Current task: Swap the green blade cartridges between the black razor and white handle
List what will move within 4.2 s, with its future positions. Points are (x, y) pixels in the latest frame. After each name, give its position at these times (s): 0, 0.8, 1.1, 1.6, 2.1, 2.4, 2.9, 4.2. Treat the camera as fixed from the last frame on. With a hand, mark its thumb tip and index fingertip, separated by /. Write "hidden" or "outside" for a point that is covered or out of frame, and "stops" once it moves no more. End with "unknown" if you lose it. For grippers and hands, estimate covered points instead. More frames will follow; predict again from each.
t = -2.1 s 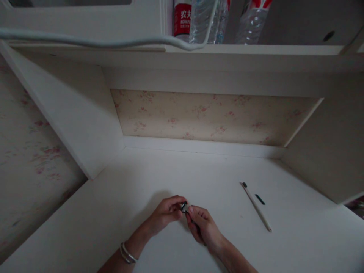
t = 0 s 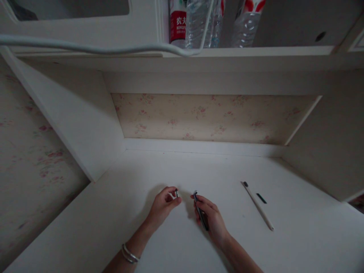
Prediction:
black and silver razor handle: (201, 212) (199, 214) (196, 214) stops
dark razor blade cartridge: (177, 194) (178, 194) (179, 195) (180, 200) (181, 200) (181, 200) (182, 200) (183, 204)
left hand: (181, 198)/(178, 191) (179, 198)/(181, 191) (177, 201)/(183, 193) (178, 207)/(186, 197) (179, 207)/(186, 198) stops
right hand: (196, 201)/(191, 198) (194, 201)/(189, 203) (191, 210)/(186, 213) (189, 208)/(185, 212) (188, 209)/(187, 220) (189, 208)/(188, 221) stops

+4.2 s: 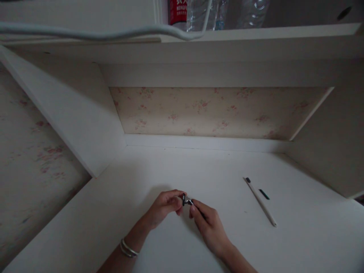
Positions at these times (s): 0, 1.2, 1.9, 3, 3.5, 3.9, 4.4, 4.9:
black and silver razor handle: (197, 211) (197, 228) (198, 225) (198, 226) (198, 225) (198, 223) (199, 223) (201, 225)
dark razor blade cartridge: (184, 200) (184, 205) (186, 206) (186, 207) (186, 208) (187, 204) stops
left hand: (181, 204)/(188, 196) (182, 215)/(191, 201) (184, 216)/(191, 204) (185, 216)/(191, 209) (186, 218)/(192, 210) (183, 212)/(192, 207) stops
right hand: (191, 206)/(190, 218) (191, 210)/(185, 223) (192, 210)/(194, 227) (192, 209)/(196, 228) (192, 210)/(193, 226) (193, 207)/(190, 223) (193, 204)/(190, 220) (193, 204)/(190, 220)

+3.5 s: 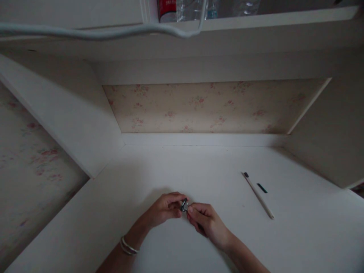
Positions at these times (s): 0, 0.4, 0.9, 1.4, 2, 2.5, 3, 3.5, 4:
left hand: (184, 215)/(190, 207) (181, 209)/(190, 203) stops

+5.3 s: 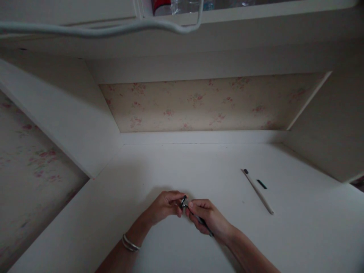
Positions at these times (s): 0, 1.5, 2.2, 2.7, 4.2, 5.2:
black and silver razor handle: (199, 220) (181, 200) (141, 171) (135, 164) (128, 169) (130, 171)
dark razor blade cartridge: (183, 202) (175, 187) (144, 165) (136, 161) (139, 161) (140, 161)
white toothbrush-like handle with dark head: (258, 192) (258, 192) (258, 192) (258, 192) (140, 171) (138, 174)
left hand: (186, 213)/(189, 207) (175, 193)/(178, 184) (149, 167)/(144, 163) (142, 160)/(135, 162) (135, 181)/(137, 178) (134, 182)/(137, 179)
right hand: (189, 202)/(188, 216) (185, 205)/(182, 196) (184, 203)/(183, 200) (210, 186)/(206, 186) (145, 176)/(146, 179) (259, 183)/(255, 182)

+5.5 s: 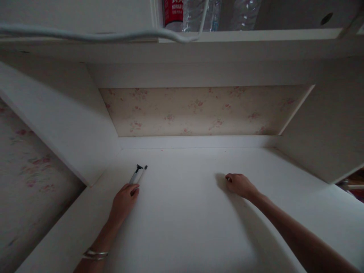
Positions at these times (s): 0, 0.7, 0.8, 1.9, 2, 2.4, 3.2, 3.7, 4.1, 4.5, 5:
small green blade strip: (229, 179) (159, 180) (149, 180) (149, 179) (150, 179) (150, 177) (147, 176) (146, 176) stops
left hand: (137, 189)/(139, 186) (137, 189)/(140, 186) (137, 188)/(140, 187) (147, 180)/(150, 177) (146, 180)/(151, 177) (147, 176)/(148, 177) (148, 179)/(151, 173) (156, 176)/(158, 173) (190, 192)/(194, 197) (195, 198)/(199, 206) (195, 201)/(196, 214)

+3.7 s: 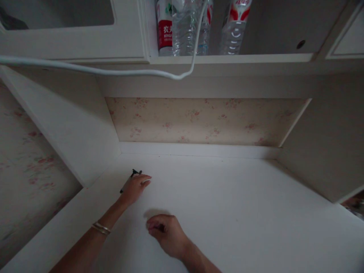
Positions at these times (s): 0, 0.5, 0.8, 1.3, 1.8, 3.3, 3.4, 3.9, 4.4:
left hand: (150, 182)/(152, 179) (179, 200)/(184, 205) (184, 207)/(188, 216) (183, 209)/(183, 223) (181, 208)/(182, 225) stops
right hand: (150, 233)/(145, 229) (163, 225)/(159, 224) (174, 225)/(172, 236) (175, 224)/(169, 230) (175, 227)/(170, 234) stops

